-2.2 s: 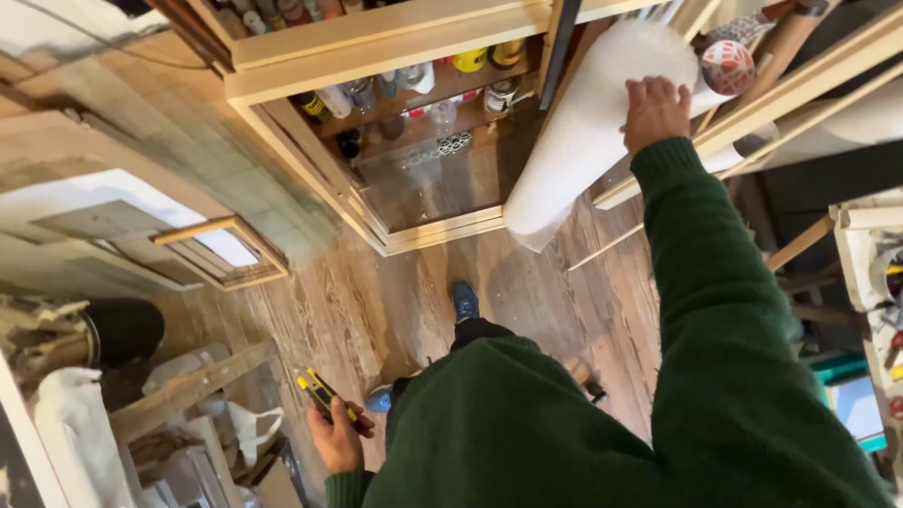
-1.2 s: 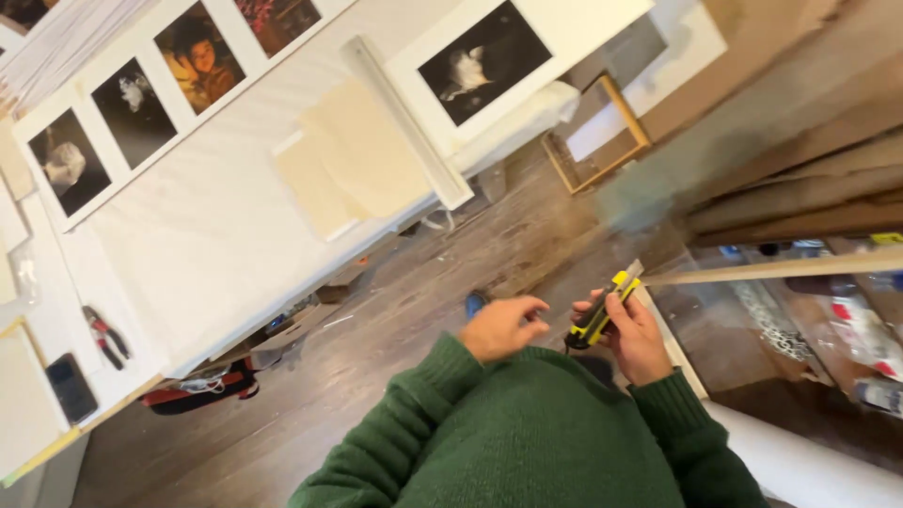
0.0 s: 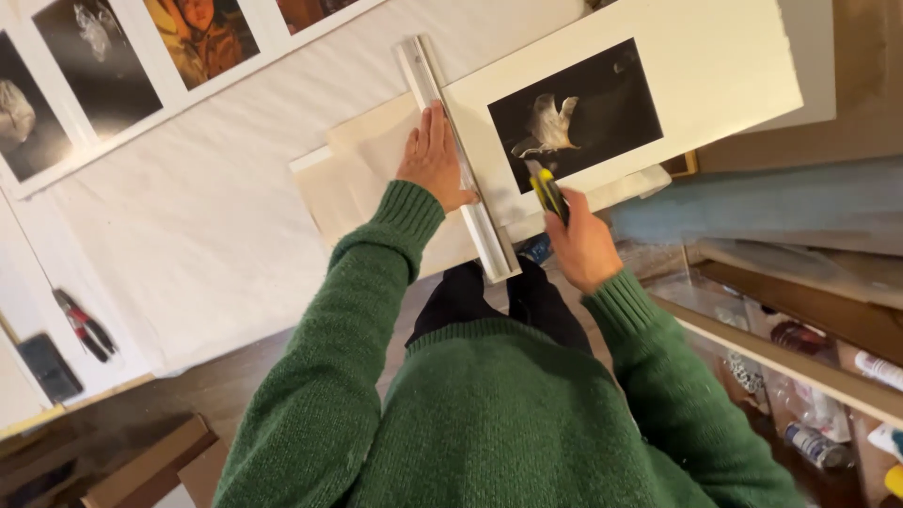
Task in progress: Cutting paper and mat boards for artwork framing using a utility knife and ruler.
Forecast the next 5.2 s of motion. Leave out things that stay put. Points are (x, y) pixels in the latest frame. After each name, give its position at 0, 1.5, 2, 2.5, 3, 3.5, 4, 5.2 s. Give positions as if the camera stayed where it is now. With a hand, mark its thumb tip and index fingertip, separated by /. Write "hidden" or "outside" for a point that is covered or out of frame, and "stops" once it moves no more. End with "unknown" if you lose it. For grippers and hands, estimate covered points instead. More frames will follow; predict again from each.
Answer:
yellow and black utility knife: (547, 192) (448, 92) (443, 87) (473, 182) (509, 243) (488, 167) (469, 132) (568, 112)
left hand: (476, 200)/(439, 115) (462, 148)/(446, 96) (476, 181)/(451, 98) (472, 179)/(434, 94) (463, 177)/(425, 89) (472, 186)/(434, 98) (485, 184)/(453, 106) (477, 193)/(437, 104)
right hand: (548, 218)/(558, 196) (455, 115)/(454, 77) (453, 110)/(449, 75) (487, 202)/(479, 174) (513, 264)/(513, 230) (490, 184)/(494, 146) (477, 141)/(479, 107) (572, 122)/(585, 89)

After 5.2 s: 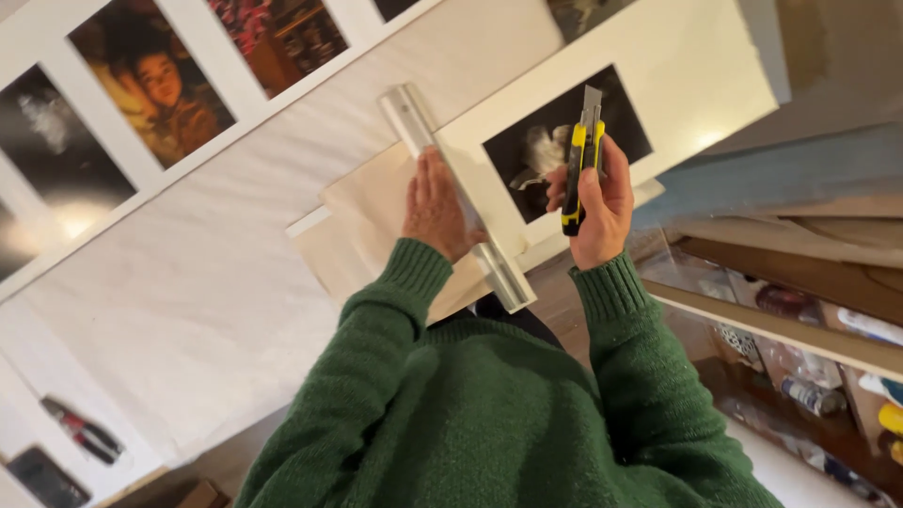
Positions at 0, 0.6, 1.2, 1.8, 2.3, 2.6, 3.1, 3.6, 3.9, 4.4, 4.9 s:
yellow and black utility knife: (581, 159) (644, 164) (642, 162) (479, 167) (449, 154) (447, 151) (464, 178) (503, 247) (521, 276) (509, 238) (463, 159)
left hand: (491, 238)/(437, 156) (485, 236)/(435, 161) (485, 236)/(435, 161) (484, 234)/(432, 155) (472, 206)/(442, 153) (467, 212)/(443, 152) (481, 227)/(447, 158) (484, 233)/(439, 157) (490, 233)/(440, 155) (490, 238)/(441, 159) (485, 224)/(449, 157)
right hand: (589, 171)/(595, 134) (652, 169)/(665, 146) (649, 168)/(661, 145) (487, 192)/(487, 146) (460, 179)/(457, 139) (462, 183)/(455, 139) (475, 215)/(468, 162) (521, 275)/(508, 234) (536, 318)/(531, 268) (520, 265)/(516, 225) (471, 181)/(468, 141)

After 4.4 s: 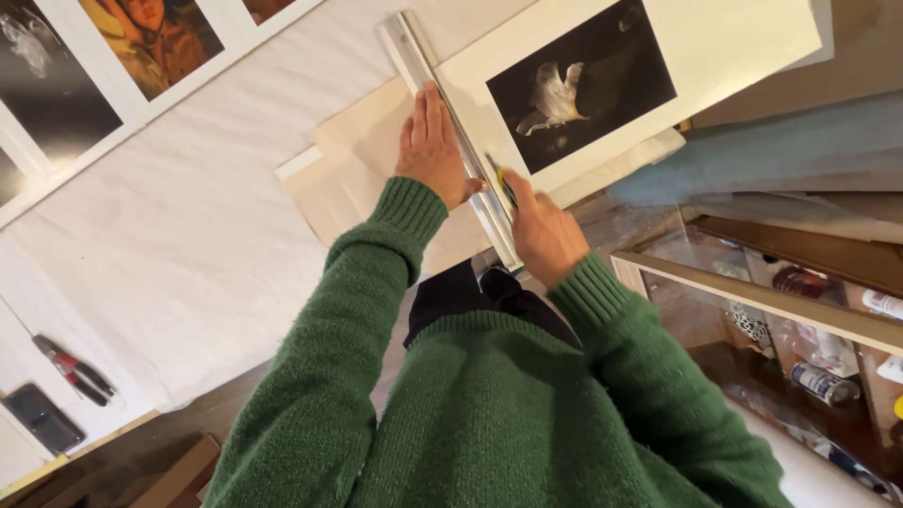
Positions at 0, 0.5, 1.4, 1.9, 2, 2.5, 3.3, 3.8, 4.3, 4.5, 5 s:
yellow and black utility knife: (504, 185) (457, 96) (503, 196) (529, 214) (507, 179) (458, 91) (499, 178) (540, 232) (469, 95) (465, 90) (459, 90)
right hand: (515, 215)/(512, 171) (465, 121)/(463, 75) (525, 228)/(511, 185) (540, 239)/(536, 195) (519, 209)/(515, 166) (470, 116)/(466, 74) (519, 204)/(509, 174) (551, 259)/(546, 219) (477, 123)/(473, 79) (474, 115)/(470, 76) (474, 110)/(468, 79)

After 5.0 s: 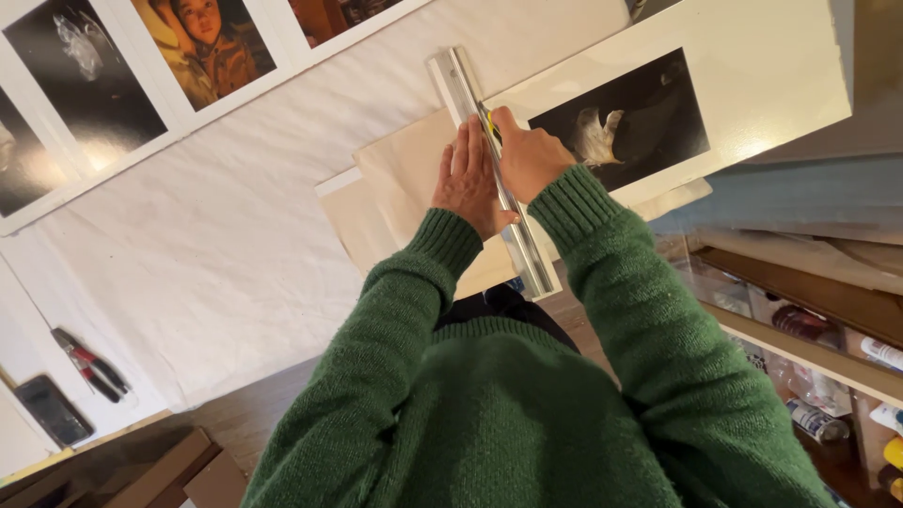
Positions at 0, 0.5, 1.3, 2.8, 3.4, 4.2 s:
yellow and black utility knife: (492, 127) (562, 271) (509, 128) (567, 252) (500, 118) (545, 233)
right hand: (506, 147)/(502, 117) (573, 300)/(563, 262) (512, 152)/(513, 112) (563, 271)/(561, 232) (507, 143)/(505, 103) (557, 262)/(546, 225)

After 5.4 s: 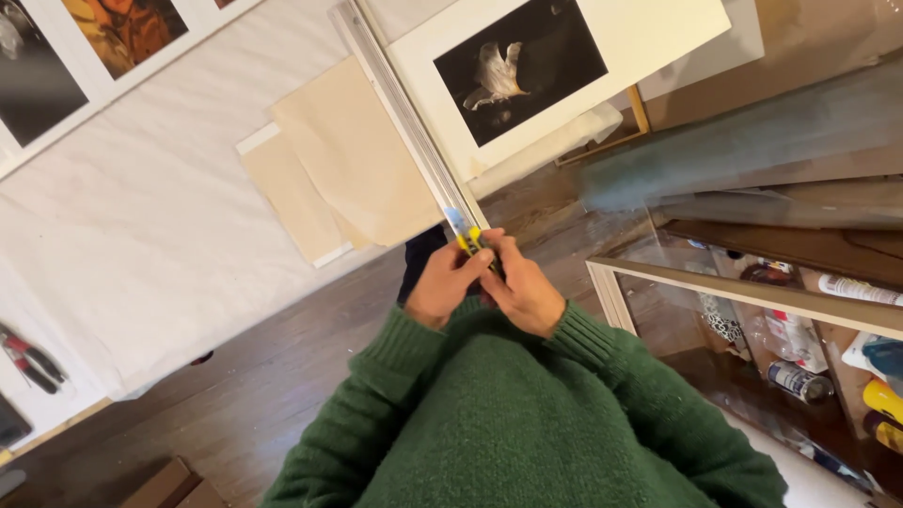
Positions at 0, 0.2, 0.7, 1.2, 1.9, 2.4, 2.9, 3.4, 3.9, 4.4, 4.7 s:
yellow and black utility knife: (474, 244) (447, 264) (401, 262) (233, 282) (246, 285) stops
white mat board with flower print: (521, 65) (521, 65) (521, 65) (521, 65) (615, 94) (668, 44) outside (688, 25) (690, 17) (693, 18) (680, 34)
beige paper sheets: (340, 161) (340, 161) (340, 161) (340, 161) (340, 161) (448, 173) (482, 138) (488, 137) (488, 137) (488, 137) (482, 143)
left hand: (488, 256)/(500, 239) (458, 293)/(458, 276) (422, 281)/(422, 262) (259, 290)/(229, 291) (374, 273)/(347, 269) (370, 236)/(373, 233) (420, 204)/(409, 200) (414, 172)/(388, 162) (475, 28)/(444, 9) (485, 117)/(472, 73) (505, 198)/(485, 141)
right hand: (482, 269)/(485, 237) (457, 290)/(458, 263) (426, 319)/(411, 262) (557, 201)/(547, 200) (810, 81)/(765, 51) (840, 66)/(789, 40) outside outside outside outside (900, 14)/outside

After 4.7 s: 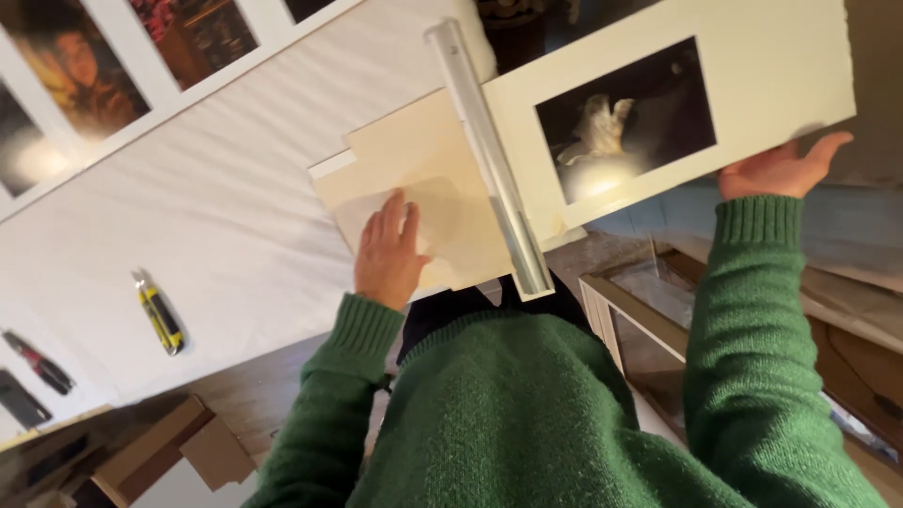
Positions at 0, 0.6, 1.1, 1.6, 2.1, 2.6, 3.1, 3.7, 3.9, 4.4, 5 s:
white mat board with flower print: (625, 121) (626, 136) (629, 135) (623, 125) (608, 129) (616, 115) (624, 117) (628, 113) (631, 117) (643, 121) (647, 140)
beige paper sheets: (418, 195) (422, 208) (419, 204) (418, 195) (413, 194) (413, 190) (414, 191) (414, 192) (419, 192) (432, 192) (436, 204)
left hand: (429, 259)/(411, 204) (426, 269)/(407, 220) (333, 237)/(316, 218) (385, 270)/(361, 220) (389, 271)/(358, 221) (389, 273)/(365, 227) (391, 268)/(364, 222) (393, 265)/(366, 221) (387, 250)/(365, 216) (357, 184)/(335, 159) (339, 189)/(324, 181)
right hand: (857, 133)/(790, 92) (732, 178)/(697, 153) (733, 181)/(701, 157) (732, 170)/(692, 143) (698, 171)/(672, 164) (707, 160)/(689, 146) (718, 169)/(685, 154) (698, 177)/(663, 163) (688, 181)/(672, 160) (705, 185)/(685, 160) (696, 201)/(686, 180)

